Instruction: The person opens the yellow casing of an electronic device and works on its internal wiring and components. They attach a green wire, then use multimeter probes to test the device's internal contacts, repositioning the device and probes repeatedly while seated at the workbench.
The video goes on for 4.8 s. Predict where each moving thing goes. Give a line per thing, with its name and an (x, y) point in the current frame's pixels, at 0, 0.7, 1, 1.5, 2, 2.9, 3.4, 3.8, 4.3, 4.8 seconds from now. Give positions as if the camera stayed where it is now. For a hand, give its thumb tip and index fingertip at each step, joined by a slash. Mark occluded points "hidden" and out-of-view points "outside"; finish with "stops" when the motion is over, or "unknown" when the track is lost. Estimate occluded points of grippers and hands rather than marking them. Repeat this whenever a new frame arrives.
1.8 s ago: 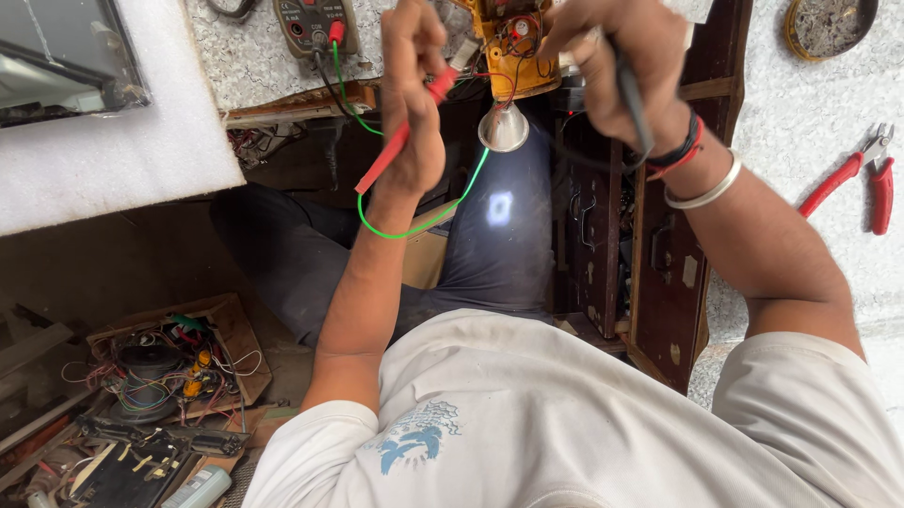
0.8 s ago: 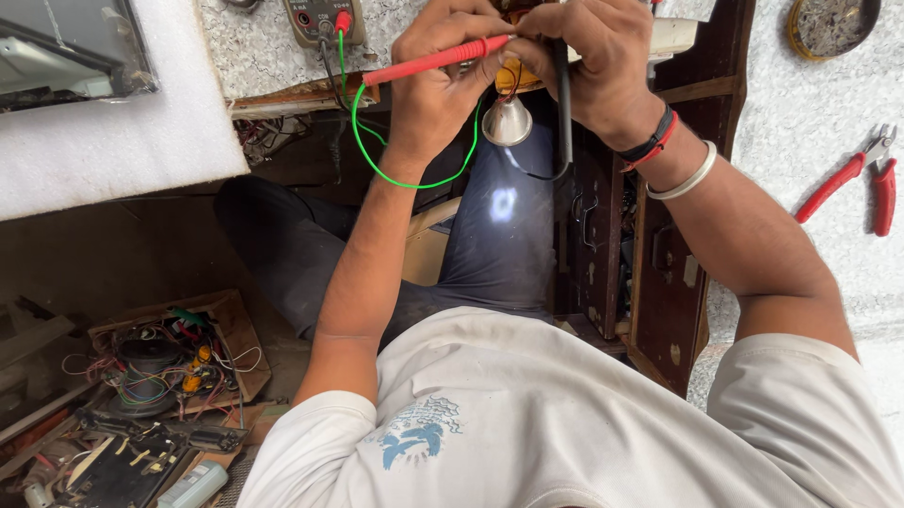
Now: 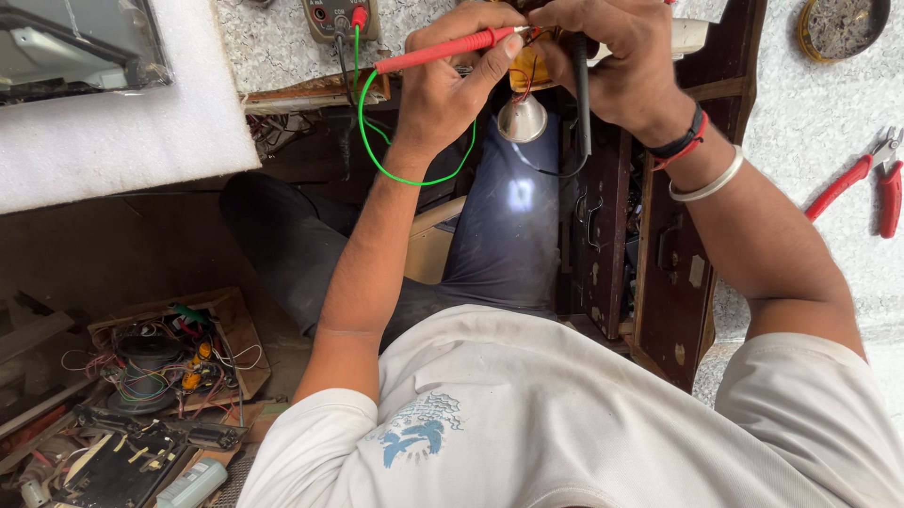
red multimeter probe with green lead: (446, 49) (454, 62) (448, 53) (432, 62) (428, 57) (436, 54) stops
black multimeter probe: (582, 93) (598, 62) (610, 69) (680, 18) (676, 23) (643, 35) (666, 22) stops
opened yellow torch with dangling reflector: (534, 40) (538, 37) (537, 31) (541, 32) (541, 31) (542, 27) stops
right hand: (536, 43)/(542, 24) (533, 30)/(537, 28) (556, 28)/(550, 24) (600, 3)/(601, 7) (582, 11)/(589, 13) (577, 12)/(579, 7) (582, 19)/(584, 2) stops

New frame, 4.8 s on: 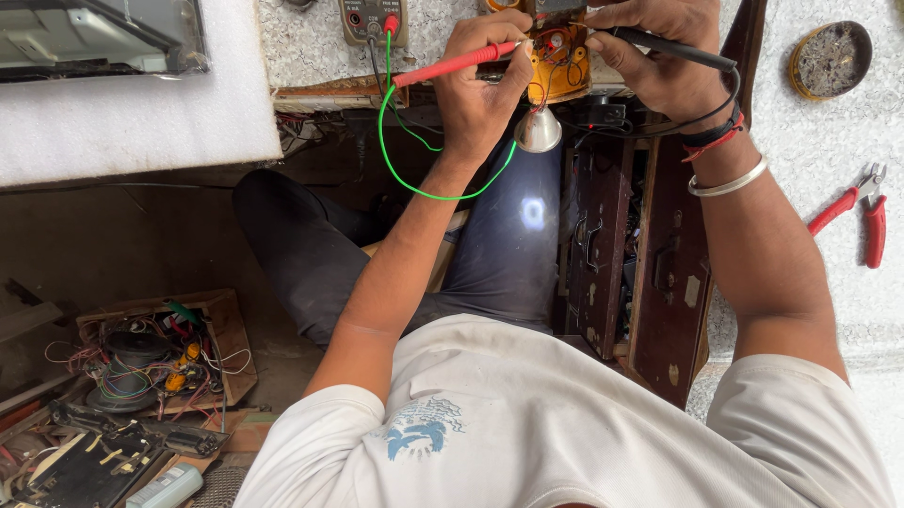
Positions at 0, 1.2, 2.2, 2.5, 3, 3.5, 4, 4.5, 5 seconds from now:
red multimeter probe with green lead: (456, 63) (495, 26) (499, 29) (500, 29) (501, 30) (501, 29) (477, 44) stops

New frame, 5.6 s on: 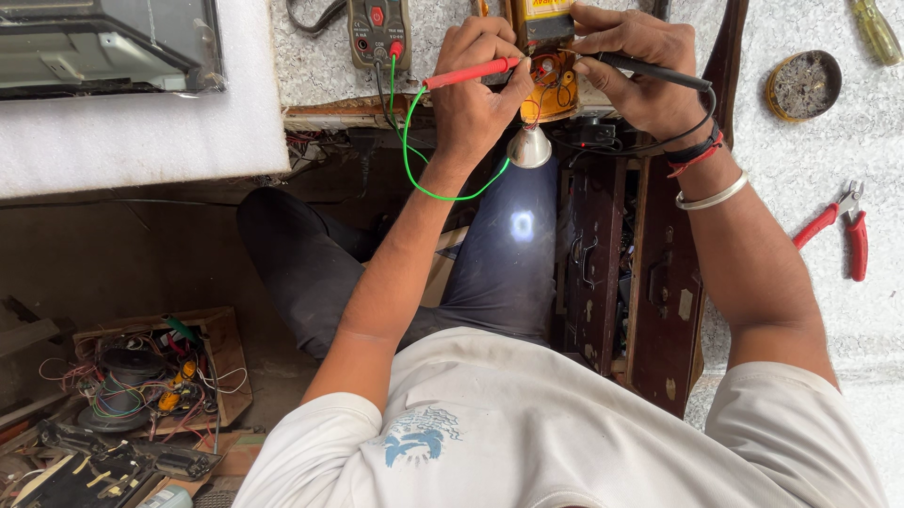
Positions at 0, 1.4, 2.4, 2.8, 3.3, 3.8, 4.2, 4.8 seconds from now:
black multimeter probe: (651, 71) (650, 71) (650, 71) (650, 70) (649, 70) (662, 58) (645, 63) (655, 47)
right hand: (576, 69)/(583, 48) (577, 69)/(584, 47) (574, 66)/(583, 49) (572, 67)/(583, 48) (575, 70)/(581, 49) (582, 67)/(584, 48) (561, 77)/(571, 44) (586, 45)/(585, 41)

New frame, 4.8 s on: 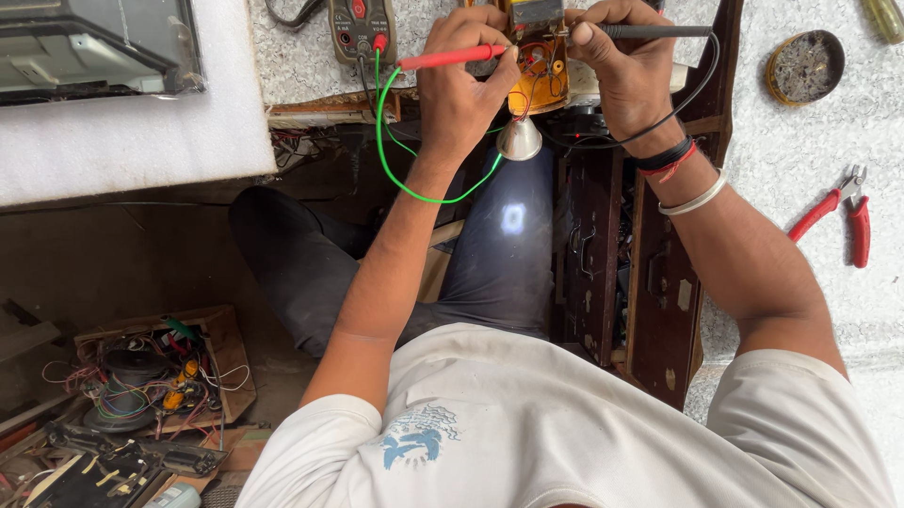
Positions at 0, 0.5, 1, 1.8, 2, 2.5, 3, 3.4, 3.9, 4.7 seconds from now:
red multimeter probe with green lead: (452, 56) (459, 48) (458, 48) (455, 50) (455, 51) (459, 51) (459, 52) (459, 51) (456, 53) (453, 77)
black multimeter probe: (650, 31) (649, 32) (647, 32) (652, 28) (647, 30) (650, 29) (650, 29) (649, 29) (650, 27) (612, 93)
right hand: (578, 32)/(577, 27) (576, 32)/(576, 25) (577, 32)/(578, 23) (579, 33)/(575, 27) (578, 31)/(576, 24) (582, 31)/(579, 19) (582, 30)/(580, 18) (581, 30)/(579, 21) (583, 28)/(578, 21) (560, 60)/(567, 43)

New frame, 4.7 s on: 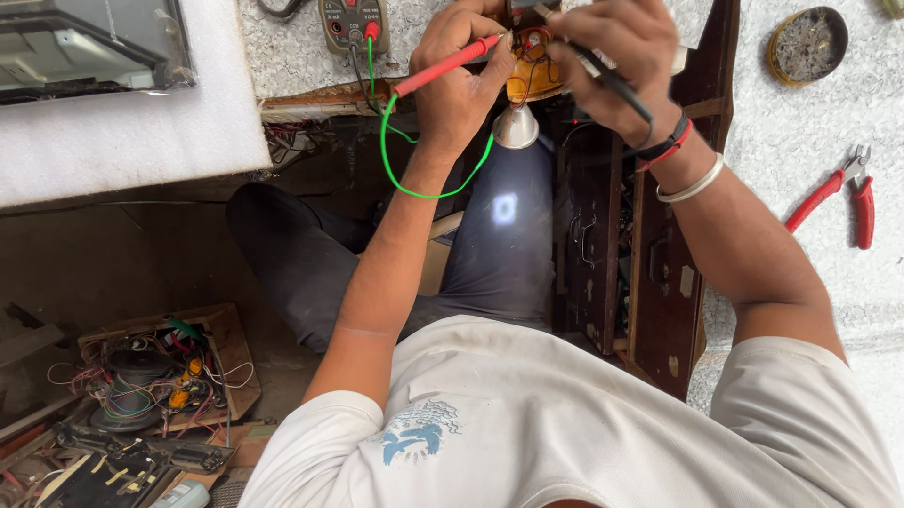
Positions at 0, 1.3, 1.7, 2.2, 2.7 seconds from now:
black multimeter probe: (610, 78) (596, 86) stops
right hand: (556, 44)/(563, 27) (540, 59)/(542, 44) (540, 55)/(542, 42) (539, 57)/(536, 42) (538, 58)/(536, 36)

